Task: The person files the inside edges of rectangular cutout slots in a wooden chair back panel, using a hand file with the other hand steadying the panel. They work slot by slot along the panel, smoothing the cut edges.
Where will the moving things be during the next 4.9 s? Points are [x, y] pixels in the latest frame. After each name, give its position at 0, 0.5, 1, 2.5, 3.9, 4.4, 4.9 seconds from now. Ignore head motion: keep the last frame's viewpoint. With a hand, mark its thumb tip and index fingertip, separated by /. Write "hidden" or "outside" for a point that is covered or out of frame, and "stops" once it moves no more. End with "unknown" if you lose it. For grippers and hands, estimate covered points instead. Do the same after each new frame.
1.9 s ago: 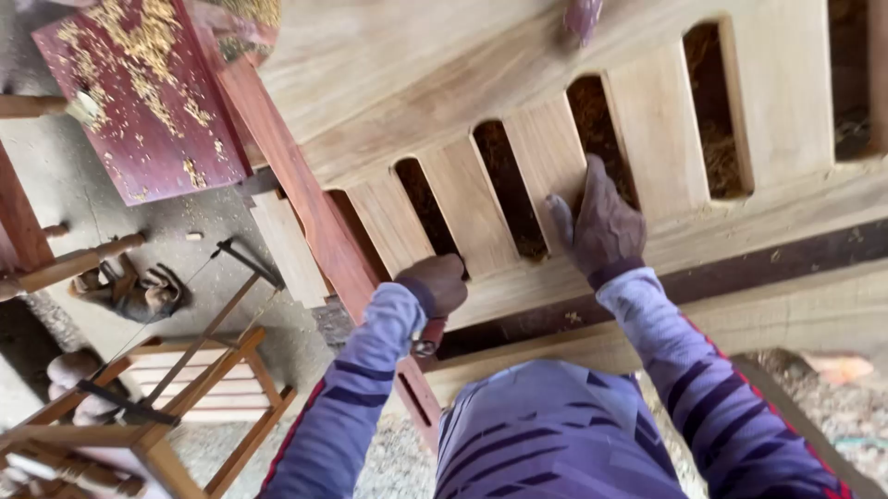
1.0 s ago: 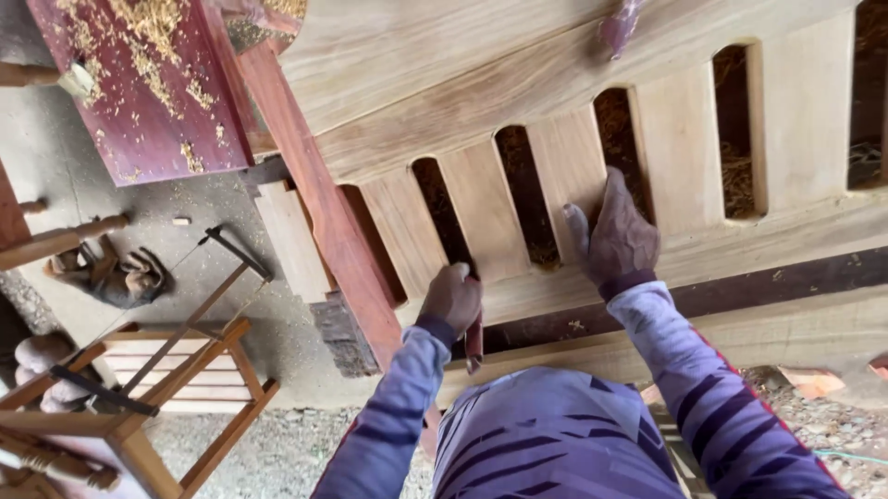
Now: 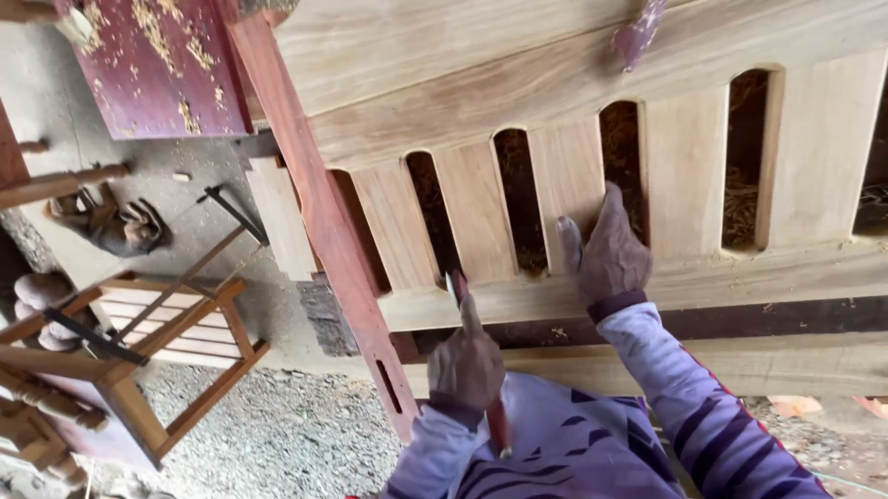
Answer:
hand file wrapped in red sandpaper: [481, 366] [484, 350] [478, 341] [376, 367] [446, 312] [429, 326] [425, 333]
left hand: [488, 338]/[455, 287] [487, 332]/[456, 286] [477, 319]/[453, 279] [391, 333]/[412, 309] [465, 284]/[457, 296] [448, 291]/[456, 293] [449, 301]/[448, 308]
right hand: [563, 220]/[614, 184] [564, 213]/[613, 173] [568, 218]/[621, 180] [510, 273]/[527, 251] [535, 227]/[577, 184] stops

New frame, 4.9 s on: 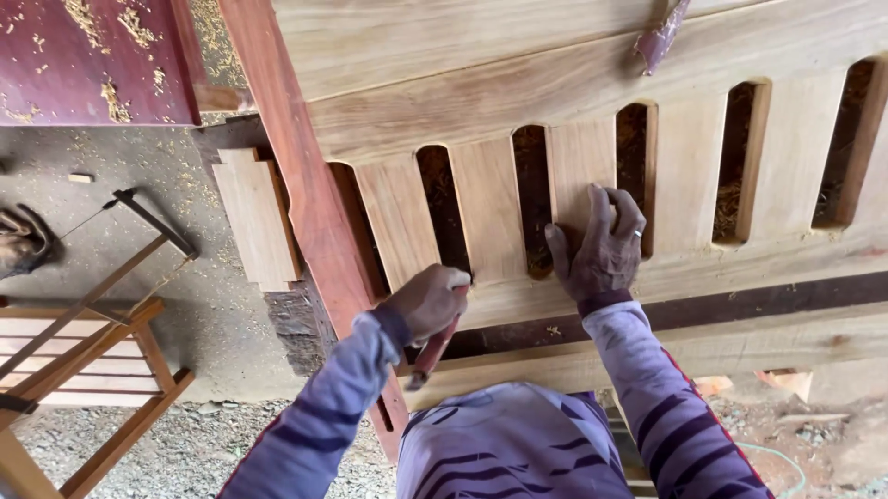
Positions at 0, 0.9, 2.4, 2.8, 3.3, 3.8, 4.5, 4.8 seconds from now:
hand file wrapped in red sandpaper: [441, 334] [430, 347] [412, 349] [423, 355] [424, 348] [429, 350] [438, 324] [442, 336]
left hand: [464, 300]/[463, 308] [452, 310]/[451, 306] [436, 311]/[440, 288] [442, 314]/[438, 288] [449, 311]/[449, 304] [456, 306]/[449, 306] [462, 295]/[456, 296] [461, 298]/[454, 300]

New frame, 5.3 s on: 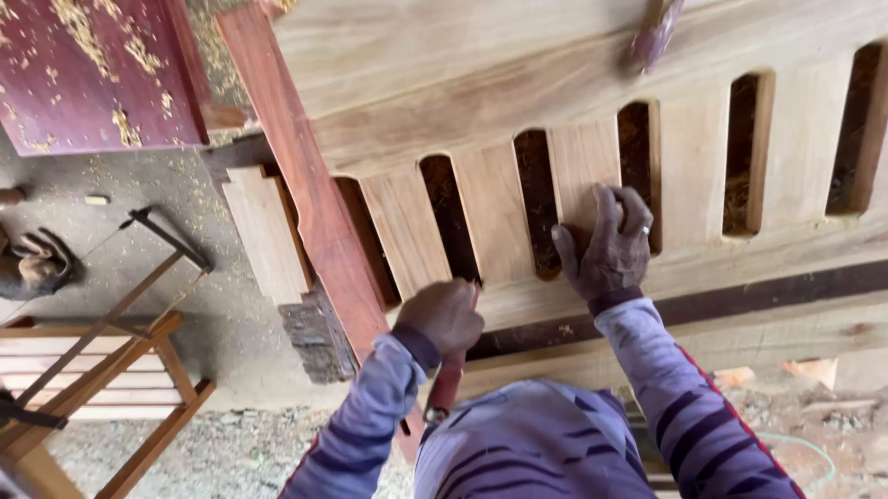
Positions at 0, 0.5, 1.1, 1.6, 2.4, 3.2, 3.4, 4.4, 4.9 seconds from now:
hand file wrapped in red sandpaper: [454, 360] [451, 332] [446, 328] [436, 332] [450, 312] [432, 343] [446, 322] [447, 369] [454, 361]
left hand: [468, 315]/[464, 312] [470, 302]/[464, 302] [469, 295]/[463, 296] [465, 301]/[462, 299] [470, 289]/[461, 288] [464, 297]/[458, 297] [470, 293]/[463, 291] [463, 334]/[465, 279] [467, 328]/[463, 277]

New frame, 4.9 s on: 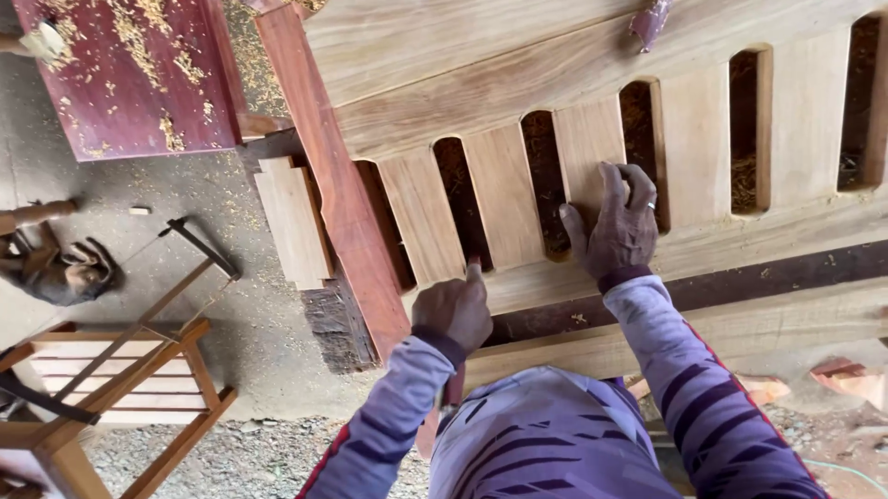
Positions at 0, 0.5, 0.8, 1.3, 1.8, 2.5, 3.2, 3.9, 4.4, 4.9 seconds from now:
hand file wrapped in red sandpaper: [461, 344] [416, 351] [442, 310] [435, 320] [445, 310] [454, 330] [446, 333] [462, 333] [457, 341] [445, 354]
left hand: [473, 311]/[470, 263] [444, 309]/[440, 310] [465, 277]/[462, 281] [465, 282]/[459, 284] [469, 280]/[464, 286] [465, 297]/[457, 299] [467, 292]/[465, 296] [478, 297]/[473, 303] [483, 295]/[475, 296] [469, 307]/[463, 298]
right hand: [566, 209]/[609, 166] [576, 199]/[627, 158] stops

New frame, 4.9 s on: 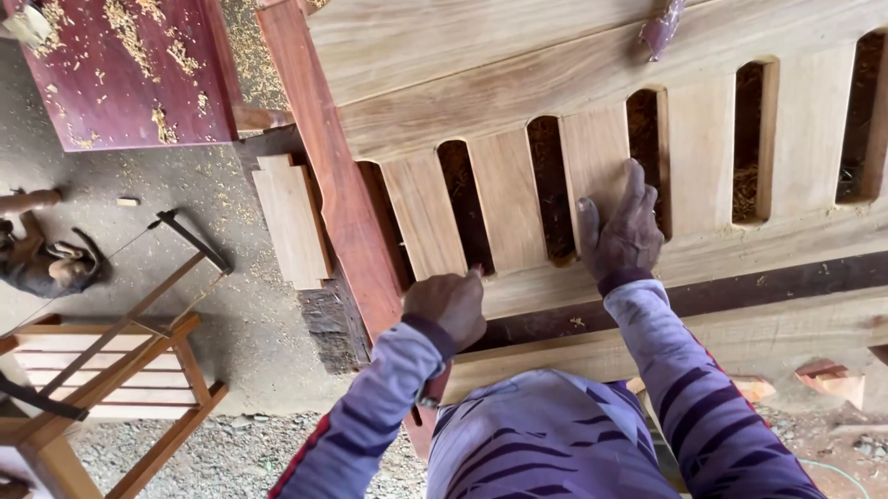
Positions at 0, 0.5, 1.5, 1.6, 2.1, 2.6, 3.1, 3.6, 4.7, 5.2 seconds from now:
hand file wrapped in red sandpaper: [448, 355] [462, 360] [460, 350] [469, 356] [465, 350] [459, 343] [479, 353] [503, 356] [508, 340] [519, 353]
left hand: [472, 308]/[466, 299] [473, 325]/[466, 283] [476, 309]/[470, 271] [480, 318]/[469, 274] [473, 318]/[473, 262] [472, 317]/[475, 266] [493, 319]/[486, 289] [509, 307]/[495, 282] [510, 296]/[491, 270] [519, 318]/[485, 265]
right hand: [582, 200]/[635, 159] [583, 200]/[637, 159] [586, 201]/[639, 160] [586, 199]/[640, 158] [587, 201]/[644, 161] [584, 194]/[647, 155] [591, 188]/[656, 150] [591, 189]/[653, 150] [586, 192]/[645, 155] [585, 192]/[646, 155]

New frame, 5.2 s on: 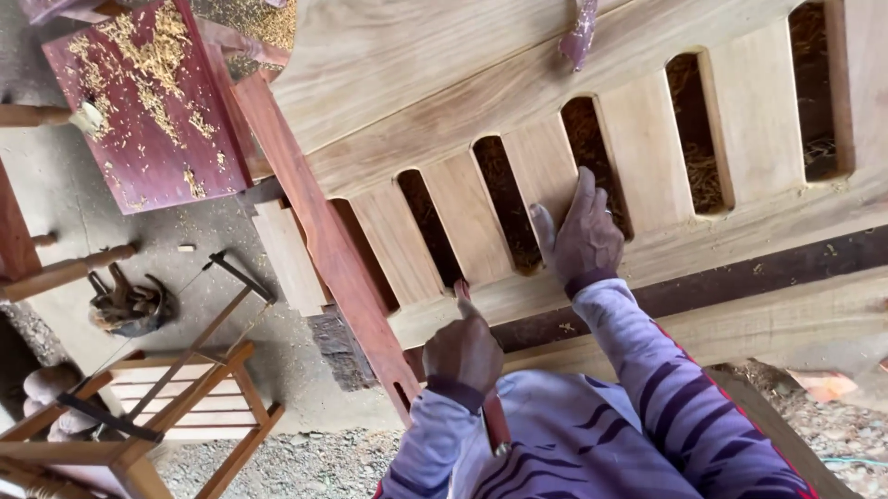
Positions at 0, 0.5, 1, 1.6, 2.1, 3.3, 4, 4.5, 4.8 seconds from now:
hand file wrapped in red sandpaper: [483, 370] [478, 374] [426, 353] [427, 342] [421, 318] [428, 322] [445, 304] [439, 323] [386, 399]
left hand: [482, 336]/[449, 287] [478, 333]/[450, 282] [450, 305]/[452, 291] [447, 303]/[448, 304] [442, 301]/[441, 301] [455, 302]/[450, 298] [462, 278]/[456, 282] [458, 281]/[451, 278] [417, 363]/[437, 324]
right hand: [534, 211]/[589, 170] [535, 208]/[589, 168] [537, 213]/[590, 171] [537, 208]/[586, 167] [535, 213]/[582, 174] [531, 209]/[579, 172] [535, 203]/[586, 164] [538, 196]/[594, 156] [546, 196]/[602, 156]

